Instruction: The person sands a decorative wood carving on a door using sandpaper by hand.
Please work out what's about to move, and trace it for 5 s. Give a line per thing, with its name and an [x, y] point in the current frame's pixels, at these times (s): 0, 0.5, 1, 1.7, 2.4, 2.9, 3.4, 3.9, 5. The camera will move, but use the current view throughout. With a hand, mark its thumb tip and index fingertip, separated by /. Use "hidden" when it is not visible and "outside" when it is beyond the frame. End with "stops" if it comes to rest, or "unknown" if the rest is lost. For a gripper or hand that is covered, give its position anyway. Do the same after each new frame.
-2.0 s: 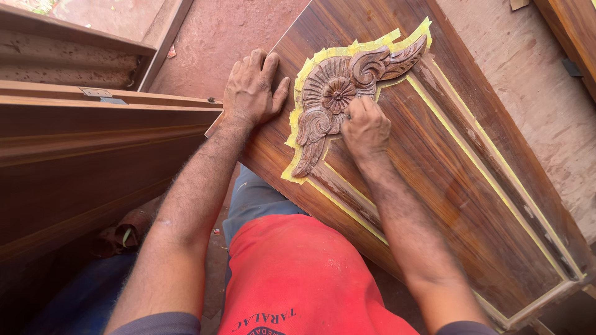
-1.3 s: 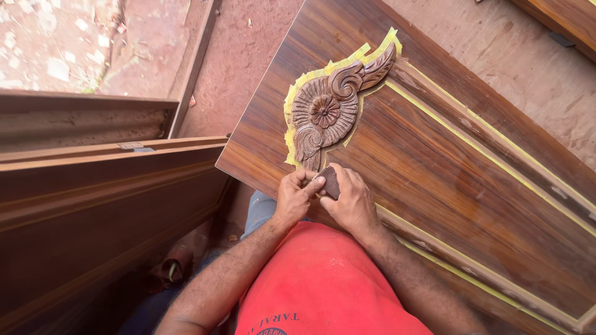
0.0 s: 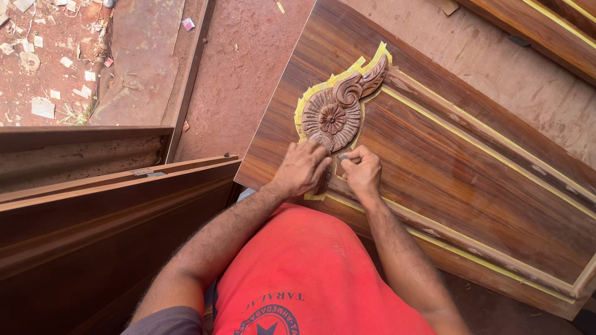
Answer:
small folded piece of sandpaper: [346, 158] [350, 141] [346, 137] [357, 141] [358, 146] [348, 136] [357, 145] [362, 141] [331, 151]
left hand: [329, 161]/[323, 157] [306, 154]/[302, 127] [303, 151]/[303, 128] stops
right hand: [346, 160]/[346, 158] [348, 143]/[351, 142] [350, 137]/[348, 136] [353, 139]/[353, 136] [354, 147]/[355, 138] [344, 141]/[349, 142] [352, 149]/[358, 148] [358, 144]/[361, 140] [343, 145]/[336, 142]

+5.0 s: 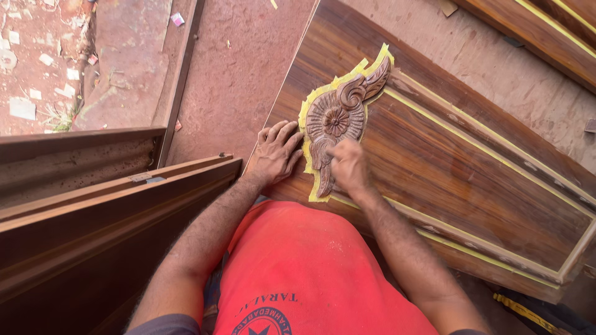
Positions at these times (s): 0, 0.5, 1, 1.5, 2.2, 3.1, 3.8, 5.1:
small folded piece of sandpaper: [330, 154] [332, 136] [332, 132] [341, 136] [333, 181] [354, 181] [306, 171] [312, 172]
left hand: [301, 150]/[302, 129] [301, 151]/[301, 131] [299, 150]/[301, 130] [299, 151]/[301, 130] [294, 184]/[302, 176] [307, 208]/[316, 193] [301, 157]/[308, 153] [328, 166]/[324, 154]
right hand: [342, 147]/[335, 144] [342, 139]/[334, 139] [344, 138]/[335, 136] [342, 150]/[334, 144] [335, 190]/[325, 189] [356, 182]/[349, 172] [317, 185]/[313, 157] [311, 174]/[317, 171]

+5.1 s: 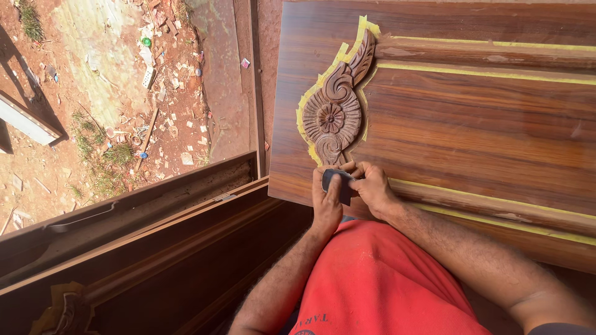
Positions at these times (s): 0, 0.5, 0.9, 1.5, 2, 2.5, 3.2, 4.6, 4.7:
small folded piece of sandpaper: [338, 183] [315, 122] [321, 117] [321, 115] [325, 126] [318, 113] [334, 161] [338, 134] [343, 140]
left hand: [340, 177]/[338, 165] [326, 117]/[319, 121] [330, 115]/[321, 115] [333, 117]/[324, 120] [340, 121]/[330, 122] [332, 109]/[321, 109] [334, 160]/[331, 153] [292, 147]/[290, 132] [293, 148]/[292, 133]
right hand: [348, 183]/[353, 178] [424, 121]/[435, 104] [420, 119]/[431, 107] [421, 120]/[433, 108] [423, 122]/[435, 109] [424, 122]/[435, 111] [336, 169]/[332, 145] [343, 155]/[341, 135] [350, 144]/[354, 132]

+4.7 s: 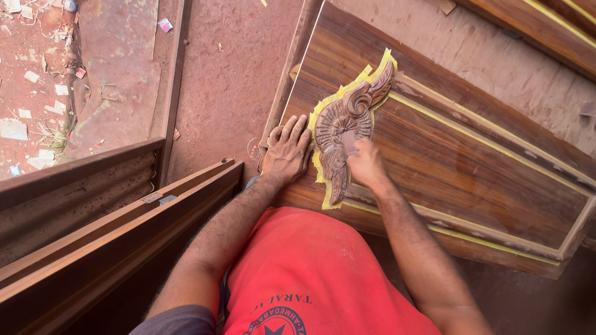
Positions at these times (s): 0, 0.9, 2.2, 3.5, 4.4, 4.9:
small folded piece of sandpaper: [349, 143] [345, 157] [359, 119] [360, 129] [356, 128] [352, 139]
right hand: [359, 149]/[359, 139] [356, 162]/[348, 134] [372, 133]/[357, 110] [374, 137]/[350, 123] [369, 129]/[346, 125] [365, 145]/[357, 137]

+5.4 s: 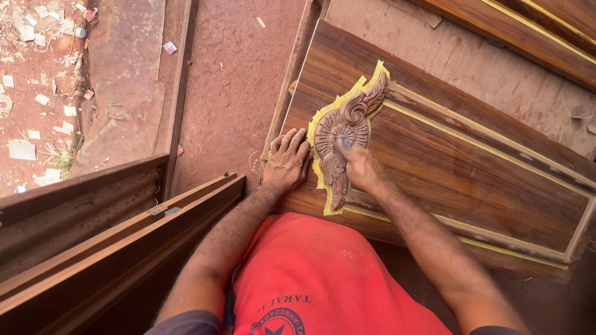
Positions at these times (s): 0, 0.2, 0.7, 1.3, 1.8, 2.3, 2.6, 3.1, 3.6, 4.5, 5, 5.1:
small folded piece of sandpaper: [343, 146] [347, 132] [356, 124] [334, 150] [318, 153] [339, 129] [348, 131] [332, 128] [329, 129] [333, 134] stops
left hand: [310, 157]/[307, 144] [310, 157]/[306, 144] [308, 157]/[305, 144] [315, 156]/[309, 138] [324, 144]/[329, 137] [344, 132]/[341, 128] [346, 132]/[352, 126] [337, 127]/[337, 128] [337, 128]/[327, 129] [351, 134]/[351, 137] [339, 136]/[332, 133] [337, 138]/[329, 135]
right hand: [361, 157]/[349, 141] [357, 156]/[340, 136] [344, 151]/[346, 150] [342, 158]/[333, 142] [357, 177]/[369, 155] [385, 180]/[398, 168] [384, 180]/[397, 167] [379, 180]/[392, 168] stops

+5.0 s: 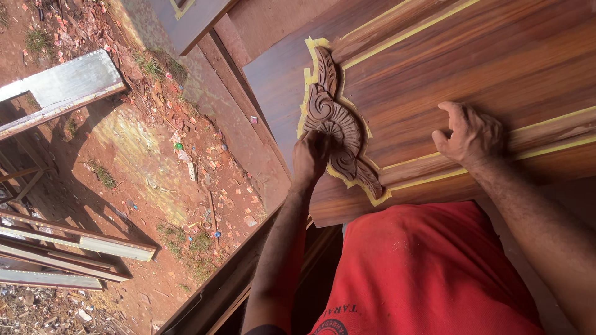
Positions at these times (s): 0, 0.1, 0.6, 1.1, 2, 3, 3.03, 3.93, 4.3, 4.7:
small folded piece of sandpaper: [325, 141] [324, 141] [316, 138] [320, 138] [314, 132] [311, 133] [311, 134] [311, 145] [315, 144] [313, 155]
left hand: [328, 138]/[322, 140] [331, 138]/[324, 140] [322, 131]/[321, 137] [325, 135]/[321, 133] [324, 130]/[322, 132] [318, 131]/[315, 133] [318, 132]/[315, 135] [318, 136]/[315, 139] [319, 135]/[317, 140] [314, 140]/[308, 143]

